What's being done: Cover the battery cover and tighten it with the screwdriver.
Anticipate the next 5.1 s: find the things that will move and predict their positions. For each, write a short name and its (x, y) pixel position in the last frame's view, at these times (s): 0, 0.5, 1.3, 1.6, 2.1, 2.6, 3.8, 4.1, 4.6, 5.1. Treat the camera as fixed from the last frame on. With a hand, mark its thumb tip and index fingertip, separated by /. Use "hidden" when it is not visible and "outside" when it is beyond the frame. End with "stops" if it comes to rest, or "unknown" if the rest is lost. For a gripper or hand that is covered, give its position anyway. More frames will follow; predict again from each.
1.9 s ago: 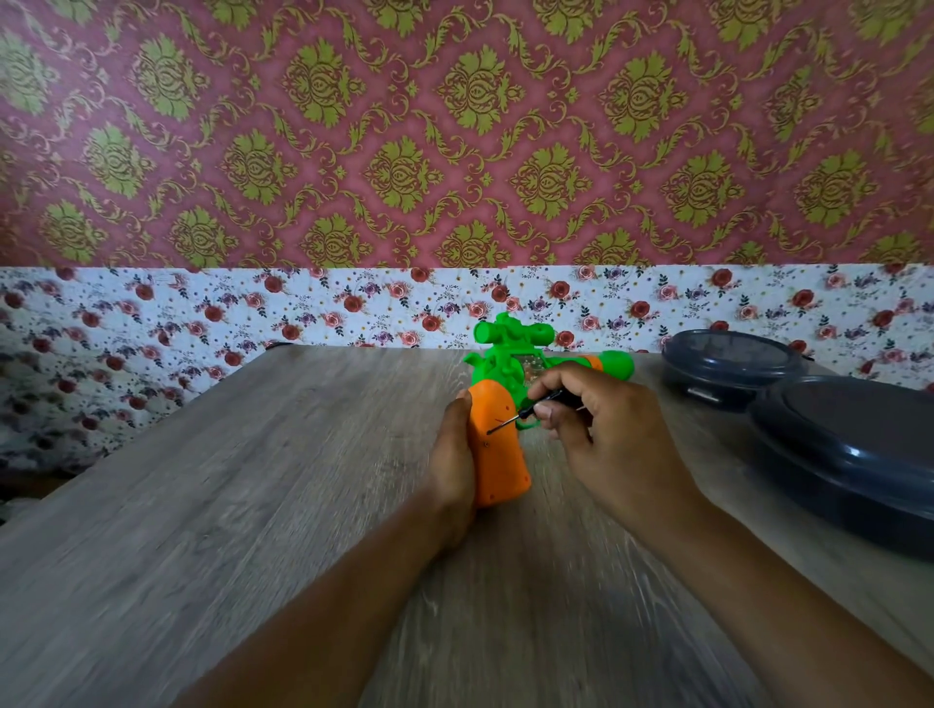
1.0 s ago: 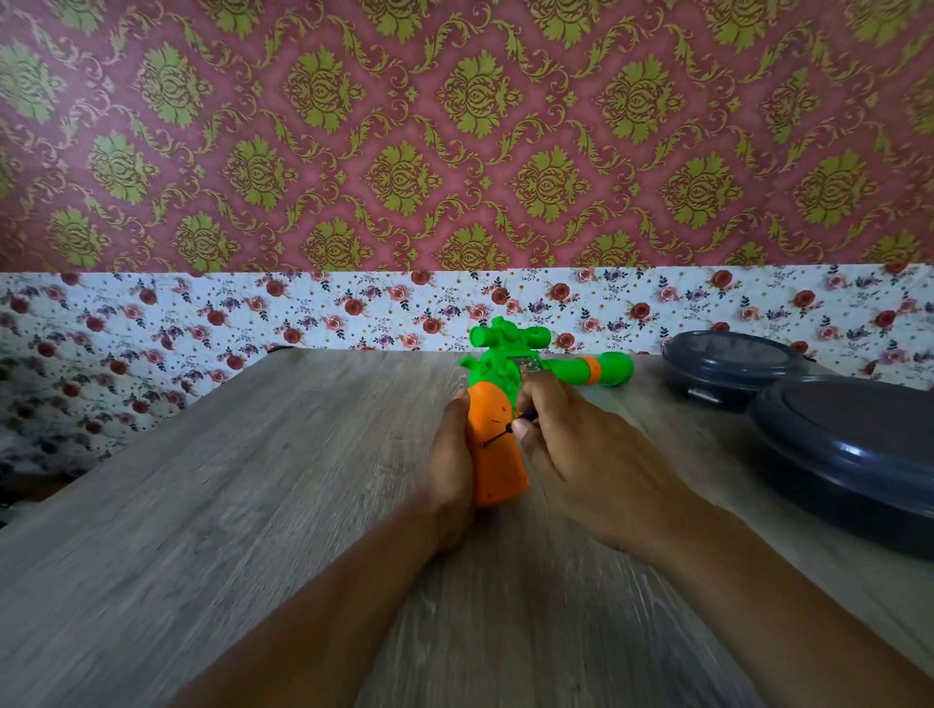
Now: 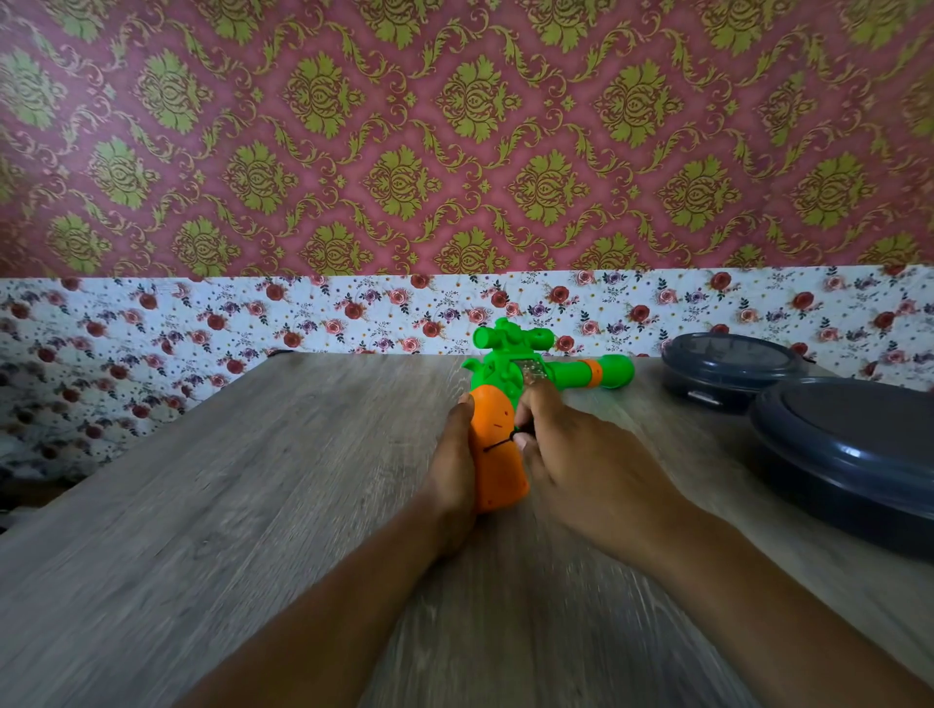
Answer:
left hand: (469, 396)/(522, 413) (469, 400)/(523, 417) (469, 398)/(509, 409) (469, 400)/(513, 412) (471, 399)/(508, 406) (475, 401)/(528, 424) (484, 403)/(536, 424) (490, 392)/(532, 416) (487, 407)/(532, 416) (478, 409)/(517, 409)
right hand: (503, 422)/(510, 408) (503, 420)/(504, 404) (525, 423)/(520, 401) (504, 426)/(500, 400) (502, 426)/(511, 412) (499, 437)/(506, 422) (511, 432)/(512, 417) (515, 433)/(514, 421) (514, 438)/(529, 441) (511, 432)/(516, 428)

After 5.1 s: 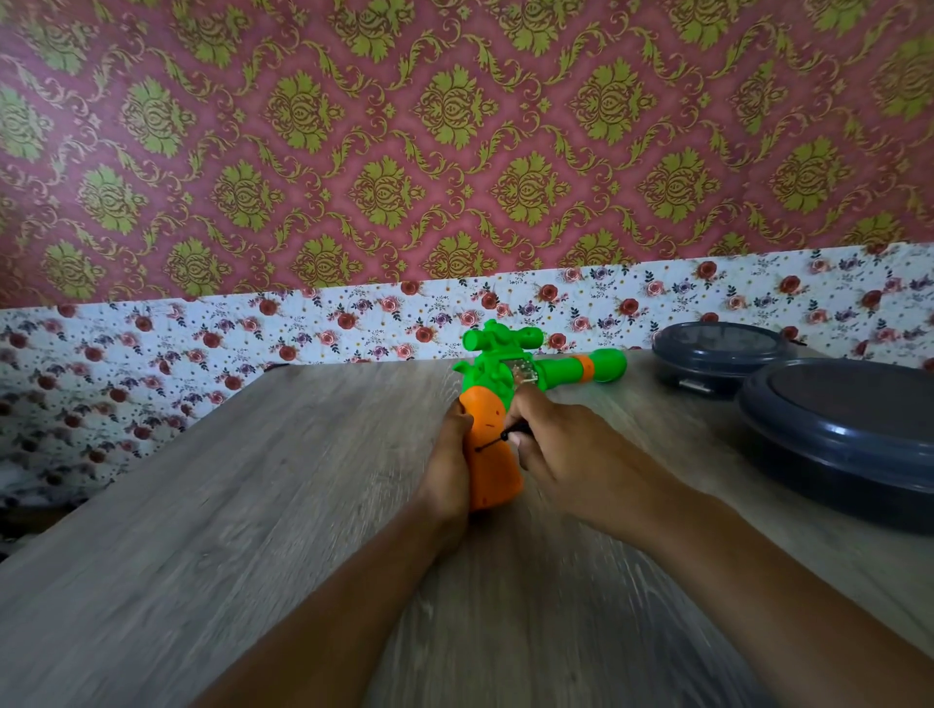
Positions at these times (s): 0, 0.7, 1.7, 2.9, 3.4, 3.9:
small black screwdriver: (506, 434) (488, 449) (495, 447) hidden (481, 447) (473, 450)
left hand: (468, 409)/(507, 408) (471, 412)/(513, 412) (449, 397)/(493, 408) (443, 386)/(481, 400) (439, 387)/(478, 396) (446, 389)/(489, 395)
right hand: (498, 429)/(503, 425) (486, 433)/(489, 423) (478, 430)/(488, 416) (478, 441)/(510, 441) (485, 442)/(507, 430) (479, 448)/(504, 444)

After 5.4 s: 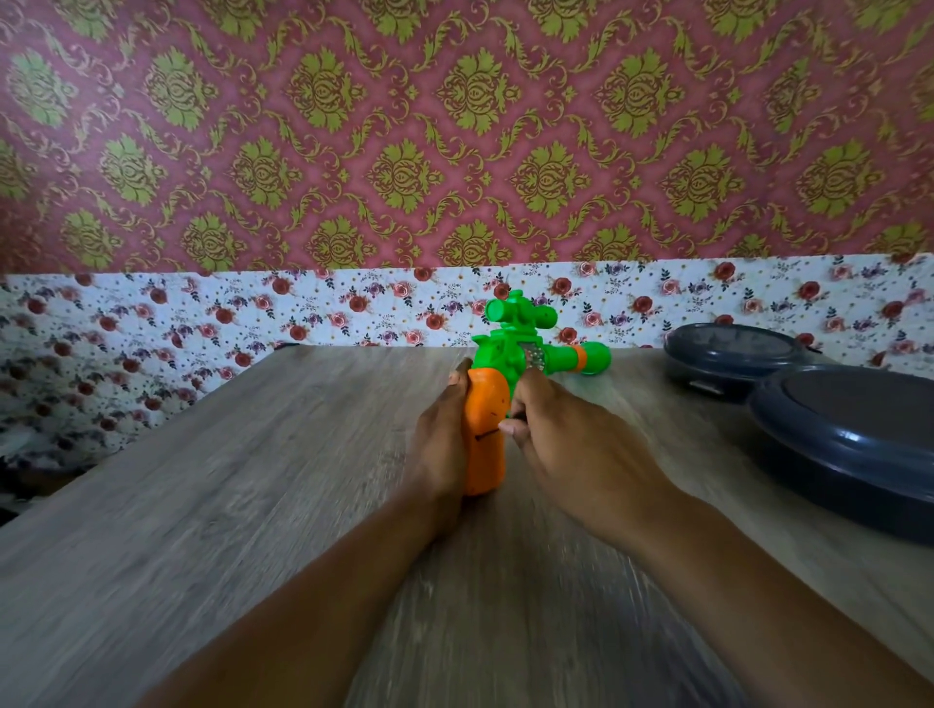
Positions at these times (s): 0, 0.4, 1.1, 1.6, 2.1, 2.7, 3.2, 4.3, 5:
green and orange toy gun: (509, 363) (505, 362) (504, 357) (503, 358) (511, 360) (491, 370) (476, 394) stops
small black screwdriver: (499, 428) (508, 429) (505, 426) (487, 435) (508, 431) (549, 423) hidden (604, 439) (610, 456)
left hand: (467, 365)/(492, 361) (461, 367)/(480, 362) (465, 370)/(484, 369) (452, 375)/(489, 389) (472, 366)/(475, 358) (457, 386)/(463, 369) (459, 406)/(439, 440) (629, 517)/(596, 449) (611, 545)/(585, 515)
right hand: (492, 406)/(509, 398) (487, 423)/(512, 420) (485, 422)/(507, 389) (510, 438)/(484, 418) (495, 412)/(513, 440) (524, 407)/(499, 393) (446, 487)/(477, 454) (606, 443)/(583, 406) (609, 468)/(591, 428)

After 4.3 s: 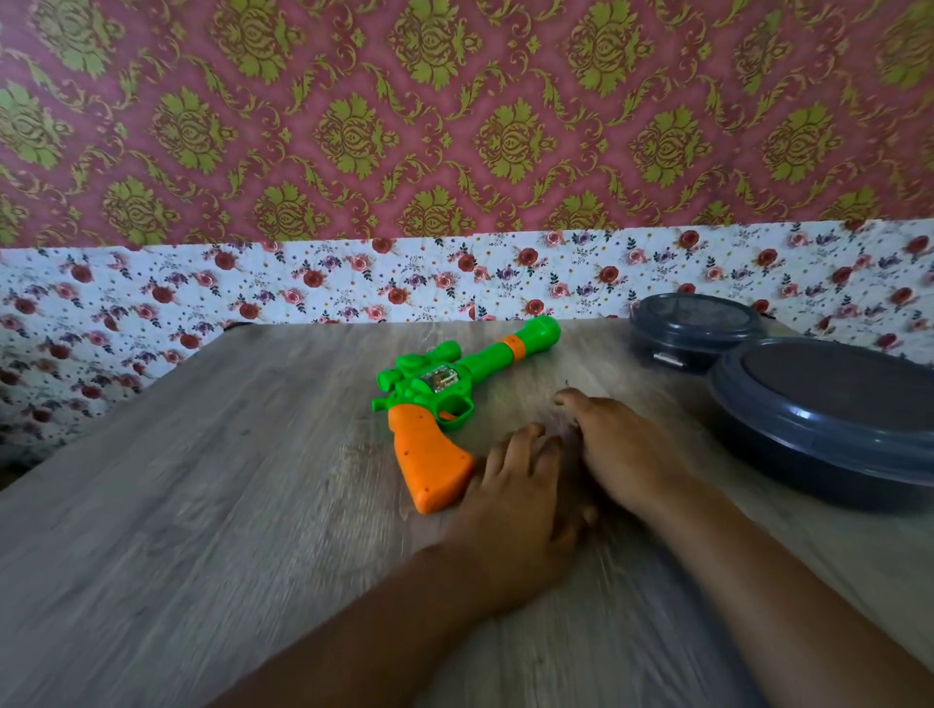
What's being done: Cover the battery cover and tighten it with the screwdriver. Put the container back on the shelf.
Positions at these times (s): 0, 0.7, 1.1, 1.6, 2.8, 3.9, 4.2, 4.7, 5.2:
small black screwdriver: (572, 420) (579, 436) (647, 452) hidden hidden (587, 400) (413, 394) outside outside
small round grey container: (696, 330) (696, 330) (696, 330) (696, 330) (682, 292) (197, 337) outside outside outside
large round grey container: (832, 415) (832, 415) (832, 415) (832, 415) (840, 404) (498, 353) (348, 351) outside outside
left hand: (598, 505)/(564, 433) (579, 531)/(554, 498) (576, 546)/(550, 541) (605, 468)/(568, 445) (677, 294)/(660, 315) (140, 369)/(150, 379) outside outside outside
right hand: (575, 425)/(551, 387) (577, 449)/(559, 408) (632, 448)/(612, 416) (884, 344)/(845, 376) outside (555, 375)/(586, 382) (393, 366)/(412, 375) outside outside

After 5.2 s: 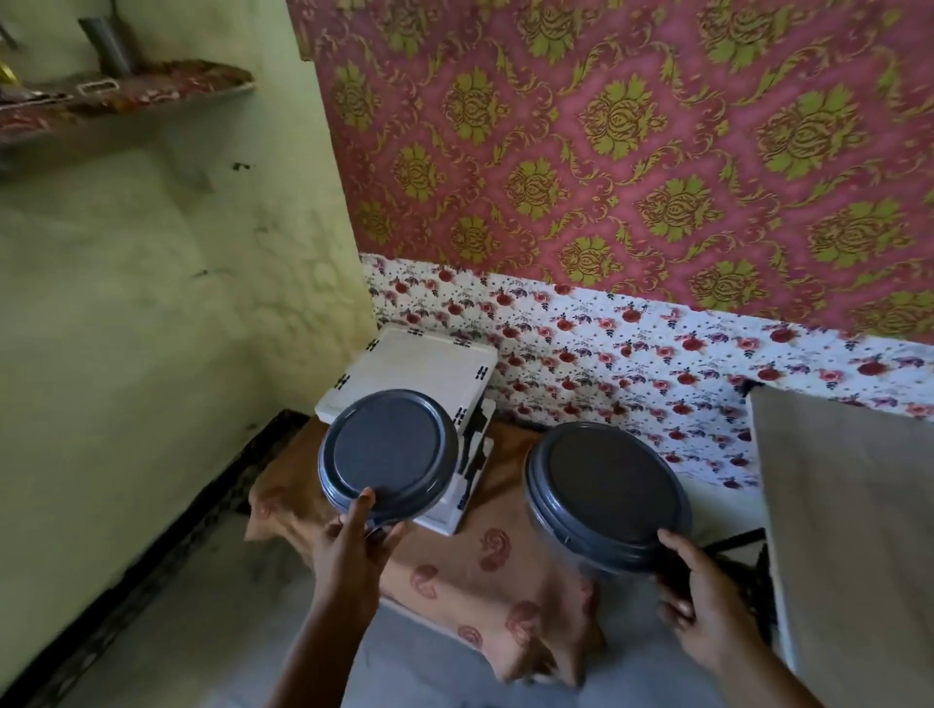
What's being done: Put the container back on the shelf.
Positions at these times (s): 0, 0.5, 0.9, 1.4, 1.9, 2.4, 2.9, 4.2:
small black screwdriver: (671, 572) (557, 505) (513, 502) (468, 500) (432, 498) (445, 475) (416, 495) (340, 391)
small round grey container: (388, 455) (386, 379) (412, 370) stops
large round grey container: (606, 495) (498, 422) (442, 421) (364, 482) (352, 439) (354, 435) (340, 416) (340, 416)
left hand: (376, 490)/(377, 487) (373, 392)/(377, 400) (405, 385)/(403, 395) (372, 473)/(364, 486) (363, 465)/(364, 463) (367, 460)/(370, 447) (347, 452)/(333, 439) (337, 424)/(329, 390)
right hand: (654, 533)/(656, 555) (549, 470)/(549, 491) (502, 501)/(483, 510) (424, 562)/(414, 585) (418, 483)/(416, 497) (434, 469)/(433, 472) (409, 493)/(402, 496) (333, 409)/(335, 395)

